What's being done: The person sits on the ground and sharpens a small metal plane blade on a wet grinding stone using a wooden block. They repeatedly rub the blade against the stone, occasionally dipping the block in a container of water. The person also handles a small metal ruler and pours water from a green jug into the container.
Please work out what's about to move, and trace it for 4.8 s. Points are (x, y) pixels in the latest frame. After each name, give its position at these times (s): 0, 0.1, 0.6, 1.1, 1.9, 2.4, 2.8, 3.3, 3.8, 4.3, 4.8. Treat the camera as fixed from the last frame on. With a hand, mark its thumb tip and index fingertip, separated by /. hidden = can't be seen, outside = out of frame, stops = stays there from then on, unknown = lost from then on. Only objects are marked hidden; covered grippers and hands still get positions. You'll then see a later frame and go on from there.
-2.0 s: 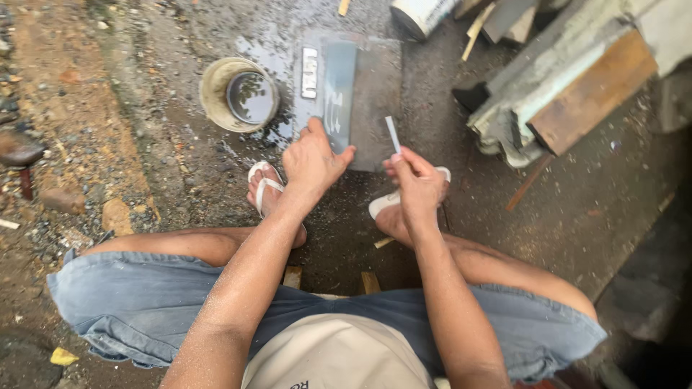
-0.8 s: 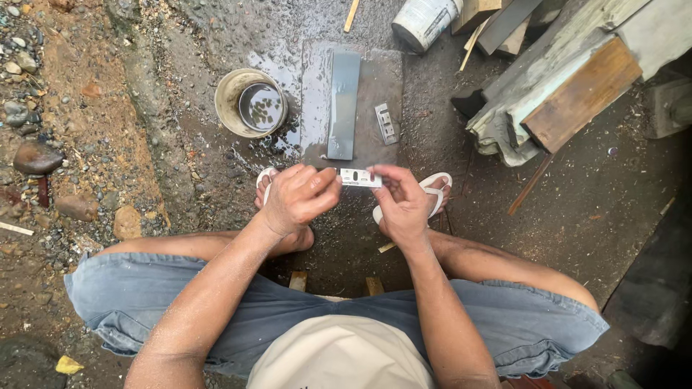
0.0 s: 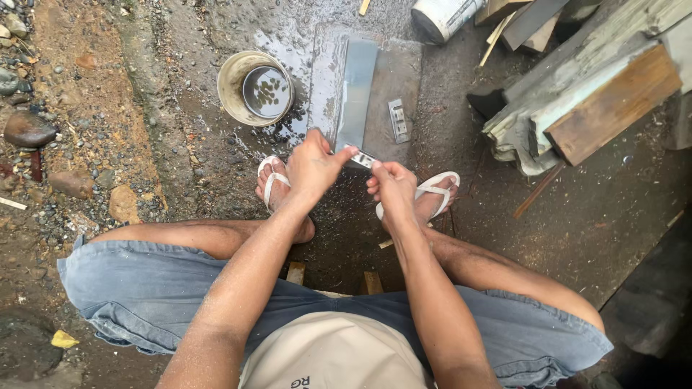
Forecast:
small slotted metal plane blade: (362, 159) (349, 153) (355, 165) (348, 163) (342, 170) (334, 142) (338, 165) (343, 172) (344, 191) (369, 256) (366, 246)
left hand: (351, 149)/(322, 153) (345, 142)/(315, 149) (349, 151)/(317, 145) (345, 146)/(312, 135) (346, 151)/(314, 126) (342, 126)/(309, 108) (341, 149)/(313, 113) (351, 159)/(317, 130) (345, 180)/(312, 159) (334, 249)/(345, 247) (330, 227)/(336, 224)
right hand: (371, 158)/(367, 166) (367, 160)/(365, 169) (361, 169)/(357, 178) (355, 172)/(349, 181) (344, 180)/(339, 187) (336, 153)/(329, 161) (340, 173)/(333, 179) (344, 185)/(337, 189) (348, 206)/(340, 207) (391, 276)/(381, 252) (391, 260)/(387, 240)

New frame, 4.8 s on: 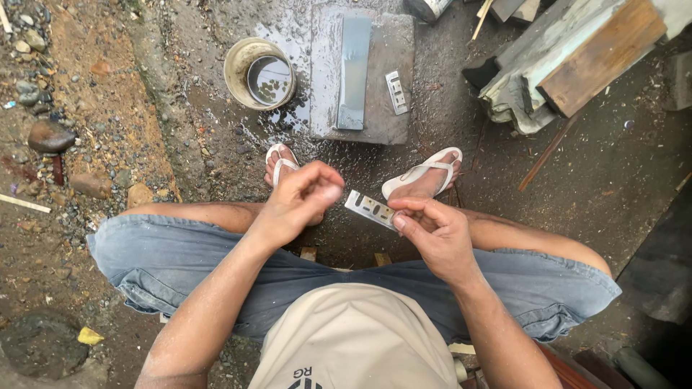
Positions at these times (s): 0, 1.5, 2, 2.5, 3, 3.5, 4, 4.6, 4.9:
small slotted metal plane blade: (372, 211) (364, 133) (352, 125) (345, 123) (339, 122) (340, 129) (358, 138) (346, 131) (355, 140)
left hand: (336, 193)/(342, 190) (354, 126)/(332, 128) (341, 119)/(321, 125) (335, 118)/(315, 119) (330, 114)/(315, 123) (333, 121)/(325, 130) (348, 131)/(326, 137) (350, 127)/(316, 129) (355, 134)/(321, 128)
right hand: (396, 221)/(392, 204) (373, 130)/(375, 136) (364, 130)/(374, 137) (360, 129)/(368, 133) (354, 127)/(368, 135) (355, 131)/(369, 144) (368, 139)/(379, 152) (364, 146)/(364, 155) (367, 154)/(365, 161)

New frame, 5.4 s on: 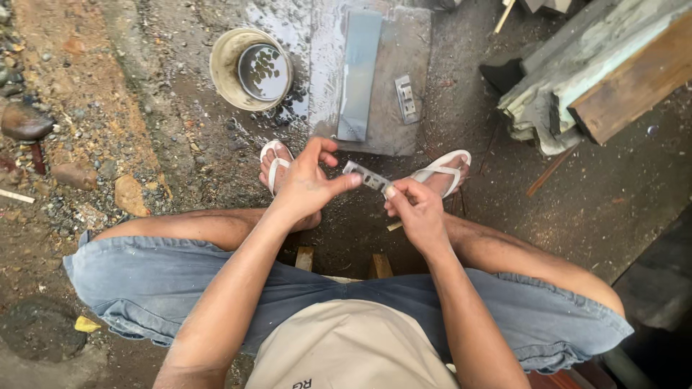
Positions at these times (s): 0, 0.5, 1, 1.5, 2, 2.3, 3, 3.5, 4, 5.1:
small slotted metal plane blade: (368, 178) (213, 135) (70, 103) hidden hidden hidden hidden hidden hidden (290, 139)
round beige plastic container: (251, 69) (251, 69) (245, 72) (413, 126) (465, 106) (466, 103) outside (480, 28) (448, 44) (437, 82)
left hand: (357, 180)/(334, 151) (191, 134)/(184, 129) (37, 89)/(55, 98) (348, 100)/(354, 87) (369, 93)/(385, 82) (364, 103)/(381, 94) (364, 34)/(368, 22) (347, 30)/(347, 20) (342, 63)/(342, 56) (275, 120)/(287, 117)
right hand: (391, 193)/(388, 195) (275, 142)/(272, 112) (252, 123)/(257, 113) (443, 192)/(453, 172) (445, 149)/(451, 140) (443, 142)/(452, 133) (475, 56)/(483, 31) (463, 77)/(466, 57) (455, 87)/(458, 71) (441, 156)/(462, 144)

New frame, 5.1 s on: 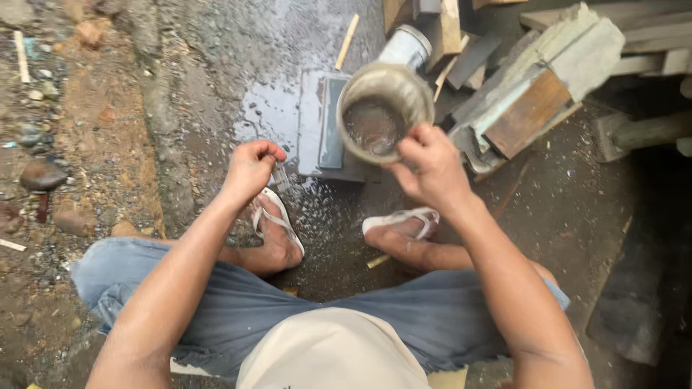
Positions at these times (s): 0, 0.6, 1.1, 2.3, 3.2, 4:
small slotted metal plane blade: (281, 175) hidden hidden hidden (355, 158) (355, 158)
round beige plastic container: (385, 112) (378, 78) (255, 68) (388, 25) (531, 105) (393, 194)
left hand: (270, 158)/(280, 157) (269, 173)/(281, 170) (351, 194)/(350, 193) (323, 180)/(325, 176) (346, 127)/(340, 126) (310, 151)/(306, 148)
right hand: (396, 166)/(408, 154) (385, 135)/(394, 124) (286, 101)/(280, 83) (456, 26)/(450, 30) (488, 165)/(521, 158) (404, 241)/(421, 222)

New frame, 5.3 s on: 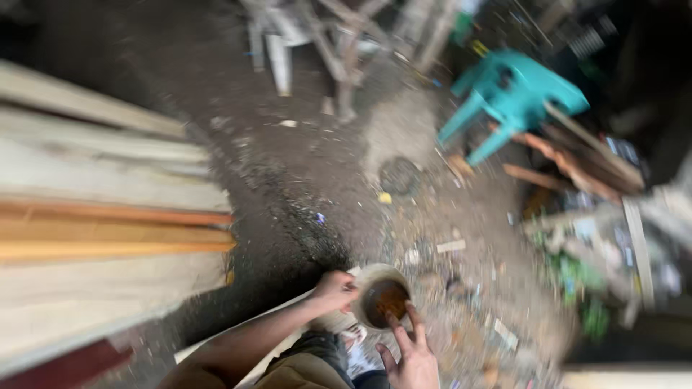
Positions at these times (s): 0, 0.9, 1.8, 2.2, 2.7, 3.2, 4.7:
round beige plastic container: (381, 296) (232, 189) (108, 9) outside outside outside outside
left hand: (354, 293)/(353, 295) (222, 206)/(226, 209) (95, 13)/(92, 19) outside outside outside outside
right hand: (381, 345)/(392, 315) (395, 178)/(397, 181) (238, 12)/(238, 19) outside outside outside outside

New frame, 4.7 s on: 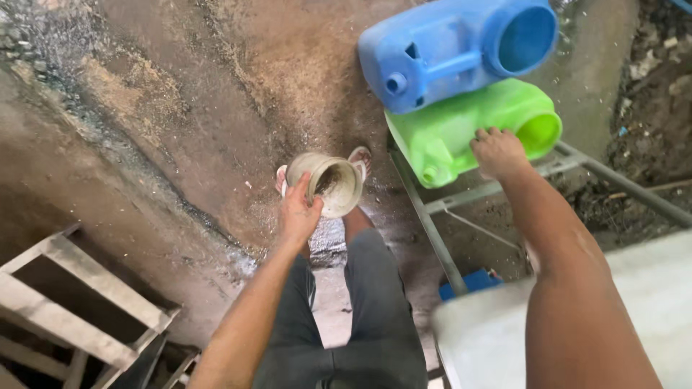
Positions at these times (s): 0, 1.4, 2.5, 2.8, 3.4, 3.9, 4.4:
round beige plastic container: (325, 185) (280, 163) (270, 163) (273, 161) (279, 162) (292, 163) (300, 161)
green plastic water jug: (471, 130) (380, 156) (374, 156) (376, 156) (377, 157) (386, 157) (391, 157)
left hand: (322, 196)/(308, 165) (272, 179)/(254, 157) (258, 176)/(244, 152) (259, 175)/(246, 151) (265, 174)/(254, 149) (278, 175)/(270, 151) (284, 174)/(276, 148)
right hand: (483, 158)/(476, 146) (343, 186)/(347, 182) (333, 187)/(339, 181) (331, 186)/(340, 182) (334, 188)/(341, 182) (346, 188)/(355, 184) (354, 188)/(363, 184)

